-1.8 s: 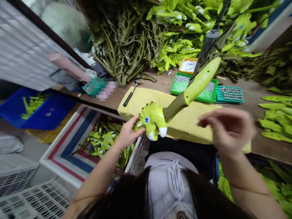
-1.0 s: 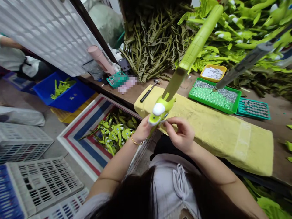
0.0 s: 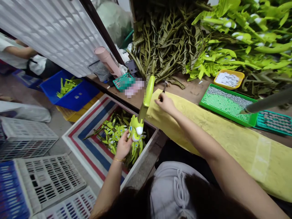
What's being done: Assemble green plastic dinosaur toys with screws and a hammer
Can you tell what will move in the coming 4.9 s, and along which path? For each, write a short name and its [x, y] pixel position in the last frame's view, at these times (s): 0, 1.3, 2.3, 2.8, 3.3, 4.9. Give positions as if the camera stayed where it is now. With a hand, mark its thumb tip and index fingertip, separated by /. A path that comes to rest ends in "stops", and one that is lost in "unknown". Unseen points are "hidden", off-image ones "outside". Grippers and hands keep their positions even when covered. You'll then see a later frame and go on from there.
assembled green dinosaur toy: [138, 123] [148, 127] [148, 128] [121, 145] hidden hidden
small black-handled hammer: [163, 91] [179, 112] [191, 109] [188, 117] [187, 121] hidden
left hand: [134, 135]/[131, 130] [143, 137]/[138, 131] [144, 137]/[139, 132] [125, 149]/[121, 150] [92, 132]/[89, 131] [212, 124]/[217, 121]
right hand: [157, 100]/[158, 99] [190, 128]/[185, 121] [198, 134]/[202, 119] [196, 134]/[197, 125] [195, 136]/[197, 129] outside

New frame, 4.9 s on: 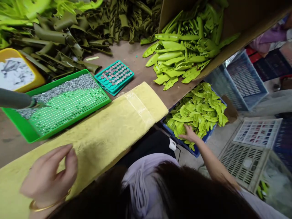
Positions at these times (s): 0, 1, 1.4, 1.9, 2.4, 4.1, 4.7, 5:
hollow green dinosaur shell half: [182, 129] [119, 109] [112, 110] [113, 110] [111, 111] [114, 120] stops
left hand: [79, 151]/[77, 144] [111, 119]/[109, 111] [103, 119]/[102, 112] [102, 119]/[102, 112] [102, 119]/[101, 112] outside unknown
right hand: [179, 135]/[183, 125] [120, 98]/[119, 90] [112, 84]/[115, 85] [112, 85]/[111, 84] [114, 101]/[117, 102] [118, 124]/[121, 121] [122, 125]/[118, 125] [121, 125]/[119, 127]

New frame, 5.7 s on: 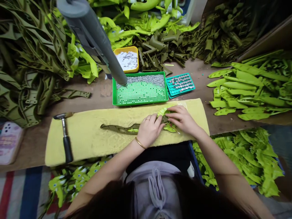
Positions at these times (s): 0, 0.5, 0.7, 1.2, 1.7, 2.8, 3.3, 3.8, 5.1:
hollow green dinosaur shell half: [166, 120] [167, 119] [166, 118] [162, 115] [163, 116] [164, 113] [166, 113] stops
long olive plastic limb: [128, 129] [123, 124] [128, 122] [129, 115] [126, 119] [125, 122] stops
left hand: [164, 125]/[162, 116] [163, 124]/[162, 116] [162, 124]/[164, 115] [126, 118]/[124, 121] [157, 125]/[159, 121] [161, 126]/[160, 118] [160, 128]/[163, 123] [165, 125]/[163, 124] [163, 122]/[161, 124]
right hand: [168, 119]/[165, 116] [168, 119]/[165, 116] [167, 119]/[164, 117] [166, 116]/[163, 112] [163, 117]/[161, 113] [164, 124]/[163, 124] [165, 126]/[165, 122] [174, 126]/[172, 125] [168, 126]/[169, 127]

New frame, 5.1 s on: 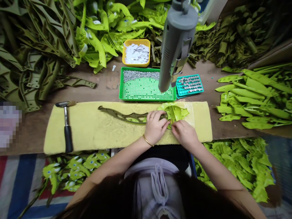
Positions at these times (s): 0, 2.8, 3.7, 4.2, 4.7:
hollow green dinosaur shell half: [172, 113] [168, 114] [165, 107] stops
long olive plastic limb: [130, 117] [116, 111] [125, 123] stops
green dinosaur shell half with blue eye: hidden hidden [156, 153] [162, 115] [162, 117]
left hand: [169, 122]/[167, 124] [157, 123]/[160, 119] [143, 154]/[146, 146] [124, 125]/[121, 121] [124, 124]/[121, 120]

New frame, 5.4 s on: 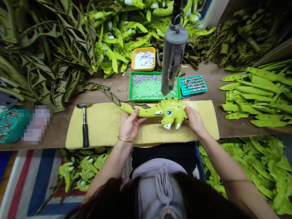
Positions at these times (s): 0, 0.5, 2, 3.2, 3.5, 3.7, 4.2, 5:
hollow green dinosaur shell half: [171, 118] [168, 117] [171, 117] [174, 115] [177, 111] [175, 113] [175, 113] [170, 110]
long olive plastic limb: [128, 103] [121, 117] [130, 108] [135, 108] [132, 108] [132, 108] [134, 106] [124, 96]
green dinosaur shell half with blue eye: [168, 113] [167, 113] [172, 112] [175, 112] [178, 109] [175, 111] [176, 110] [170, 108]
long olive plastic limb: hidden hidden outside [191, 93] [271, 83] [257, 98] [246, 87] [223, 83]
left hand: [139, 111]/[138, 112] [156, 120]/[159, 115] [173, 115]/[171, 99] [174, 120]/[172, 110] [173, 118]/[175, 104] [174, 119]/[175, 103] [175, 118]/[176, 104] [172, 113]/[174, 104]
right hand: [186, 107]/[186, 115] [183, 118]/[181, 110] outside [181, 115]/[181, 111] [216, 103]/[198, 95] [212, 108]/[188, 103] [187, 115]/[184, 105] [188, 71]/[193, 69]

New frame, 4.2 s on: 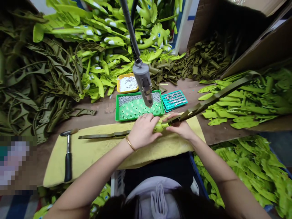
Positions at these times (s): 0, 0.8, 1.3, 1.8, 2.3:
hollow green dinosaur shell half: [161, 128] [155, 126] [160, 117] [158, 117] [158, 128]
long olive plastic limb: [109, 134] [102, 132] [100, 138] [96, 143] [105, 137]
green dinosaur shell half with blue eye: [160, 126] [155, 124] [159, 115] [157, 115] [157, 127]
long olive plastic limb: [210, 100] [194, 97] [190, 81] [188, 80] [213, 97]
short olive plastic cover: hidden [167, 83] [173, 113] [169, 112] [174, 122]
left hand: [161, 133]/[159, 120] [157, 129]/[158, 120] [162, 121]/[161, 112] [162, 121]/[160, 113] [164, 137]/[164, 118]
right hand: [169, 130]/[167, 120] [168, 88]/[172, 86] [171, 118]/[173, 114] [165, 118]/[171, 113] [161, 131]/[163, 122]

